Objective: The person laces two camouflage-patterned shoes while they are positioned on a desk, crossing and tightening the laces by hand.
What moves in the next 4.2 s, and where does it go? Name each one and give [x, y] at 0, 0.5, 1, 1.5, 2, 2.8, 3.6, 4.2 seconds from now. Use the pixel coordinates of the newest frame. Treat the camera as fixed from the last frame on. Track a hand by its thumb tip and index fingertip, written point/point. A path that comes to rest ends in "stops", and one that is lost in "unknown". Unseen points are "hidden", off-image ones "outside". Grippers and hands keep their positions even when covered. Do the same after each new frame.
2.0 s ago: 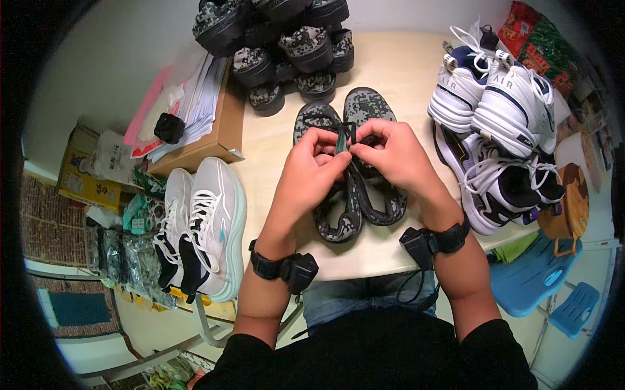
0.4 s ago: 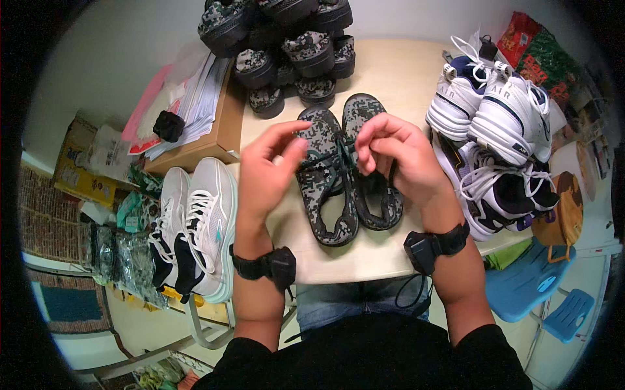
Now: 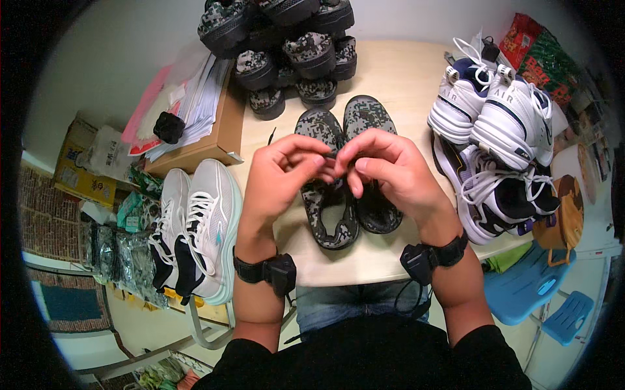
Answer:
left hand: [320, 154]/[325, 147] [260, 124]/[258, 114] [331, 154]/[336, 149] [335, 154]/[332, 148] [335, 151]/[335, 147] [335, 149]/[330, 144] [332, 146]/[333, 148] [333, 152]/[332, 154]
right hand: [360, 162]/[345, 157] [350, 154]/[354, 157] [354, 154]/[358, 149] [351, 157]/[353, 150] [356, 150]/[358, 149] [355, 152]/[353, 146] stops

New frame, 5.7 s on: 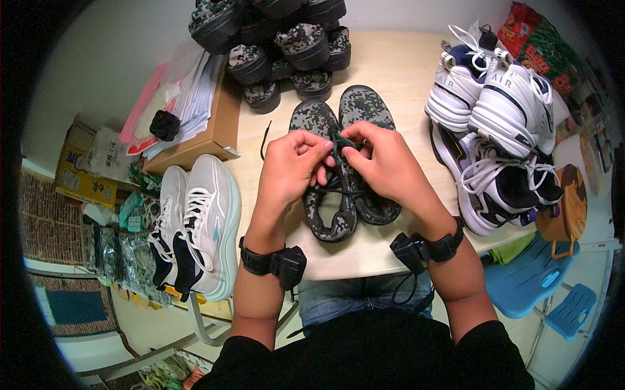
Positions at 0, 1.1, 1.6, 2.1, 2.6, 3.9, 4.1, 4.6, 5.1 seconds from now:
camouflage shoe: [359, 175] [357, 175] [356, 175] [354, 175] [357, 173] [374, 163] [374, 163] [374, 163] [364, 165]
black shoelace: [337, 146] [337, 138] [333, 138] [334, 139] [334, 137] [350, 139] [350, 133] [355, 132] [339, 134]
left hand: [328, 140]/[328, 147] [330, 136]/[328, 132] [320, 136]/[323, 137] [326, 139]/[325, 138] [322, 135]/[323, 133] [337, 150]/[334, 142] [336, 129]/[333, 128] [336, 131]/[341, 122] [327, 133]/[330, 118]
right hand: [346, 150]/[348, 136] [347, 138]/[344, 131] [346, 137]/[343, 132] [345, 137]/[342, 131] [346, 137]/[345, 137] [378, 124]/[378, 124] [364, 154]/[365, 150] [387, 113]/[382, 128] [360, 144]/[366, 136]

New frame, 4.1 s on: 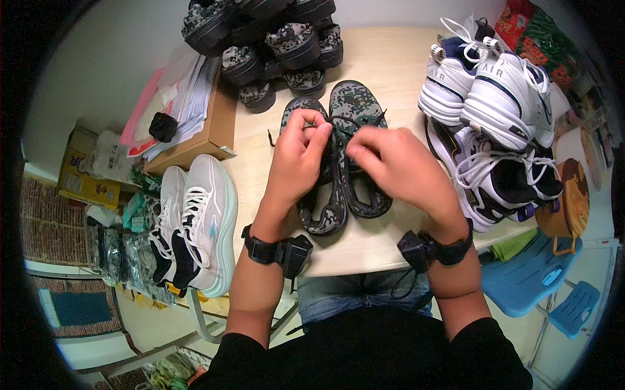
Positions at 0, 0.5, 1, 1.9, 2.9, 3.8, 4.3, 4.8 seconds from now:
camouflage shoe: [323, 172] [320, 170] [315, 170] [311, 176] [320, 170] [306, 166] stops
black shoelace: [340, 130] [343, 128] [329, 130] [331, 133] [336, 132] [332, 136] [312, 144] [324, 122]
left hand: [326, 126]/[323, 125] [326, 128]/[332, 118] [317, 130]/[321, 115] [325, 139]/[321, 121] [329, 133]/[330, 128] [313, 127]/[304, 106] [255, 121]/[251, 114] [284, 124]/[277, 119]
right hand: [353, 150]/[355, 146] [371, 107]/[368, 123] [349, 140]/[356, 131] [342, 138]/[342, 131] [340, 118]/[343, 121] [347, 124]/[364, 142] [361, 119]/[359, 88] [383, 108]/[363, 98]

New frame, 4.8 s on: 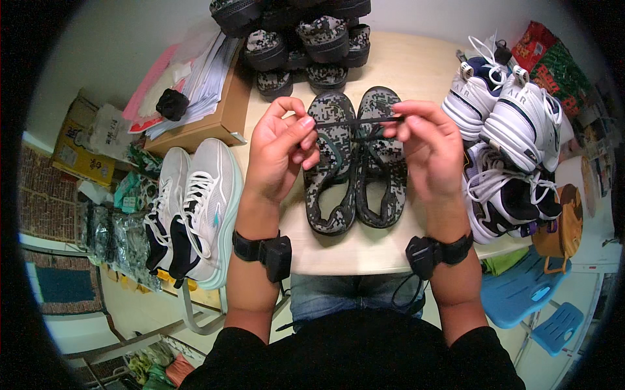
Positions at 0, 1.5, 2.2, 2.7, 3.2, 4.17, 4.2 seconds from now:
camouflage shoe: [329, 162] [341, 176] [334, 172] [332, 169] [335, 168] [332, 163] [332, 163]
camouflage shoe: [379, 156] [379, 156] [373, 169] [371, 169] [373, 168] [382, 159] [382, 159]
black shoelace: [353, 122] [358, 142] [344, 135] [345, 140] [351, 140] [343, 138] [343, 138]
left hand: [312, 117]/[304, 111] [344, 143]/[346, 125] [341, 137]/[346, 121] [338, 146]/[338, 145] [348, 143]/[345, 142] [275, 100]/[284, 108] [269, 100]/[278, 108]
right hand: [413, 117]/[396, 104] [393, 114]/[382, 105] [356, 142]/[352, 131] [357, 147]/[358, 135] [361, 149]/[361, 138] [375, 139]/[382, 140] [377, 135]/[382, 136]

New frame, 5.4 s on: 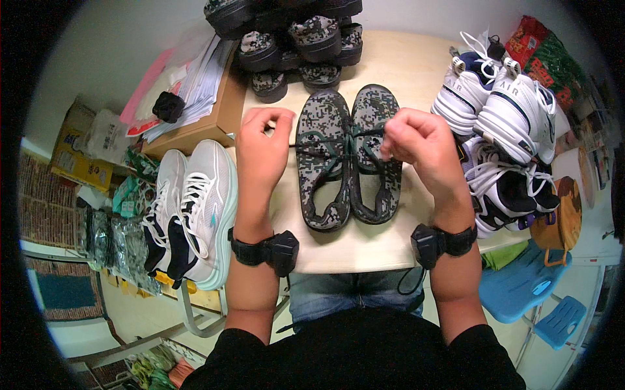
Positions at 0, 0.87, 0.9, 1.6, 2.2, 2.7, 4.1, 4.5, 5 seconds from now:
black shoelace: [344, 138] [349, 157] [346, 167] [338, 139] [342, 146] [340, 144] stops
left hand: [297, 121]/[297, 121] [271, 116]/[287, 136] [278, 114]/[292, 127] [317, 134]/[315, 138] [328, 146]/[327, 144] [321, 134]/[319, 133] [333, 143]/[330, 140] stops
right hand: [388, 121]/[383, 138] [415, 167]/[397, 175] [401, 181]/[386, 184] [359, 145]/[355, 164] [354, 142]/[359, 130] [366, 156]/[360, 141] [356, 140]/[355, 141] [354, 144]/[355, 139] [356, 146]/[355, 142]

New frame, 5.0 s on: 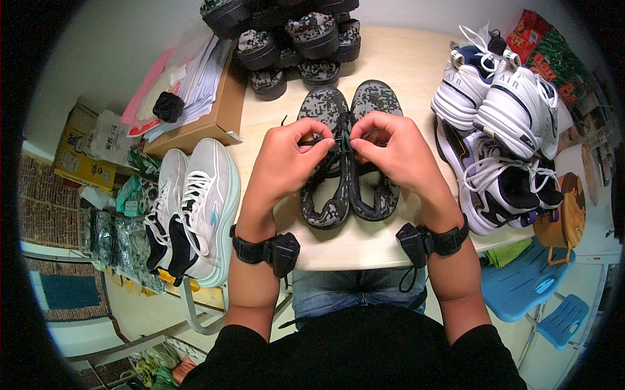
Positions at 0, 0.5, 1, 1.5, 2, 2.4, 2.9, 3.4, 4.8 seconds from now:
black shoelace: [343, 137] [344, 136] [346, 137] [348, 134] [347, 136] [346, 135] [345, 135] [341, 131] [346, 112]
left hand: [328, 143]/[328, 136] [336, 139]/[333, 132] [335, 141]/[333, 134] [339, 139]/[339, 133] [335, 140]/[331, 135] [334, 139]/[332, 129] [335, 140]/[334, 129] [330, 138]/[330, 132] [321, 129]/[326, 94]
right hand: [355, 142]/[354, 138] [351, 143]/[356, 138] [355, 143]/[357, 138] [358, 136]/[353, 134] [355, 142]/[355, 136] [355, 139]/[353, 135] [353, 137]/[352, 136] [351, 142]/[352, 139] [364, 123]/[368, 132]

